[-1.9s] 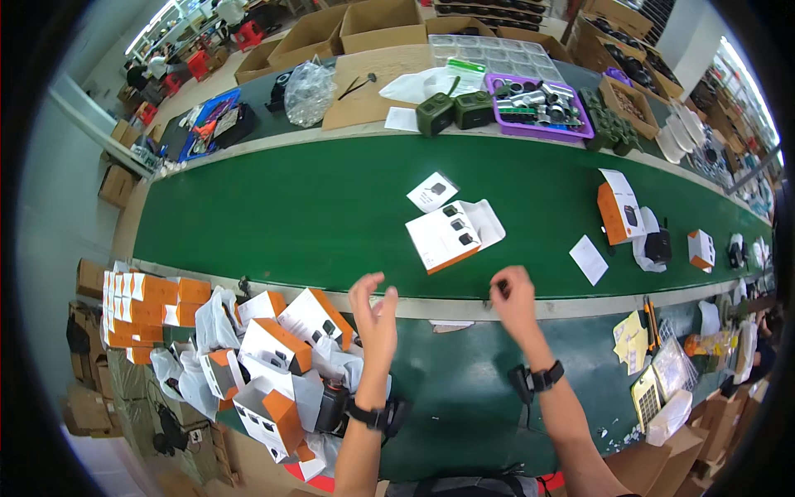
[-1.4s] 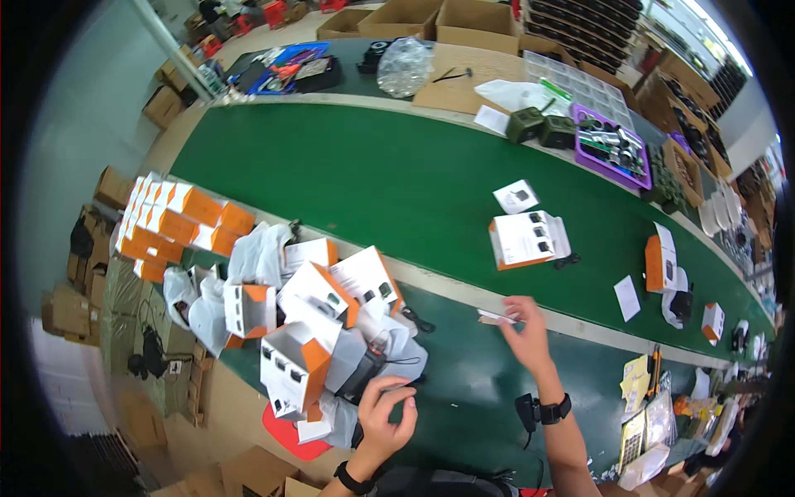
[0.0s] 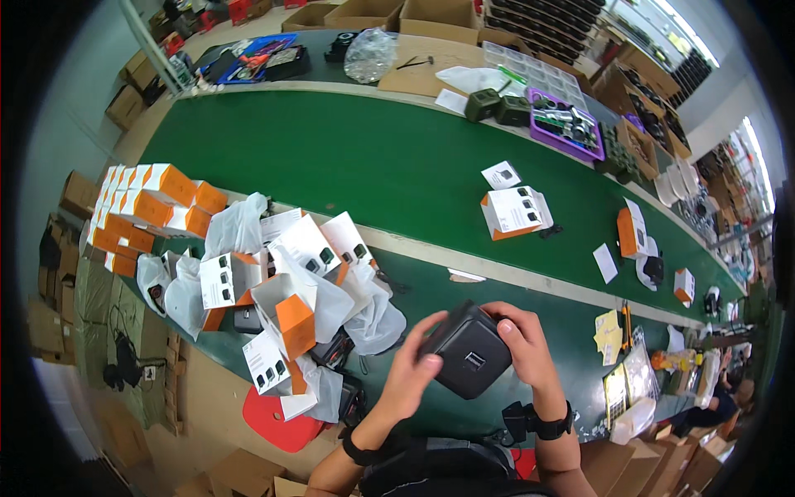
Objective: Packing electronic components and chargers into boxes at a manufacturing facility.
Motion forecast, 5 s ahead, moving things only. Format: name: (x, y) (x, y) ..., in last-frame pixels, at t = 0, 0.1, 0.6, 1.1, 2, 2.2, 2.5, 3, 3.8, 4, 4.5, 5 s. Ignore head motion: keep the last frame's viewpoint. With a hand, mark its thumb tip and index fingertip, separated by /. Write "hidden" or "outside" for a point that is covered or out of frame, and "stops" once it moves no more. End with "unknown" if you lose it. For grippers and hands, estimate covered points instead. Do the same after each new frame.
black portable speaker: (467, 352) (477, 354) (475, 363) (455, 361) (463, 351) (469, 349) (480, 340) (499, 282) (557, 216) stops
white and orange product box: (286, 317) (286, 317) (286, 317) (286, 317) (286, 317) (286, 317) (286, 317) (286, 317) (286, 317) (286, 317) (297, 303) (376, 327)
white plastic bag: (317, 298) (317, 298) (317, 298) (317, 298) (317, 298) (317, 298) (317, 298) (317, 298) (317, 298) (317, 298) (331, 310) (323, 298)
left hand: (447, 355)/(443, 319) (466, 357)/(461, 320) (438, 334)/(468, 329) (436, 339)/(486, 348) (430, 336)/(458, 334) (432, 332)/(453, 329) (452, 332)/(464, 331) (396, 316)/(404, 317) (393, 334)/(397, 329) (319, 348)/(311, 335) (311, 331)/(258, 287) (379, 360)/(332, 307)
right hand: (499, 319)/(481, 313) (512, 320)/(495, 315) (530, 357)/(495, 317) (486, 337)/(475, 325) (489, 312)/(462, 313) (481, 316)/(449, 316) (499, 306)/(472, 304) (504, 267)/(522, 246) (478, 280)/(480, 263) (401, 320)/(400, 301) (355, 323)/(349, 296) (393, 306)/(386, 296)

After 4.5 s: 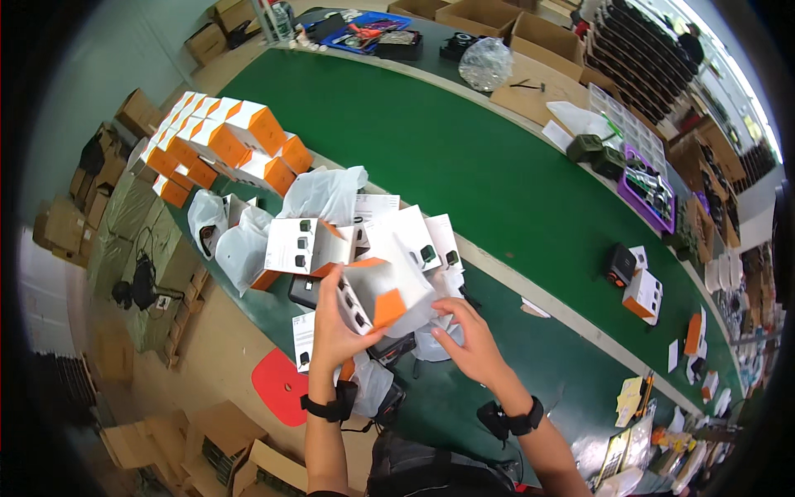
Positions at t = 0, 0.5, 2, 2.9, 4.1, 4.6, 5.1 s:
white and orange product box: (380, 296) (455, 341) (580, 300) (649, 259) (619, 261) stops
white plastic bag: (416, 313) (398, 293) (617, 298) stops
coiled black cable: hidden hidden hidden hidden (452, 366) (537, 311) (605, 297)
left hand: (385, 328)/(341, 267) (451, 375)/(427, 313) (540, 338)/(575, 301) (592, 262)/(628, 232) (425, 372)/(427, 361) (402, 354)/(391, 330) (404, 366)/(383, 316)
right hand: (437, 332)/(439, 304) (471, 323)/(463, 310) (523, 337)/(510, 319) (599, 284)/(593, 287) (457, 369)/(464, 358) (544, 321)/(552, 315) (547, 347)/(563, 330)

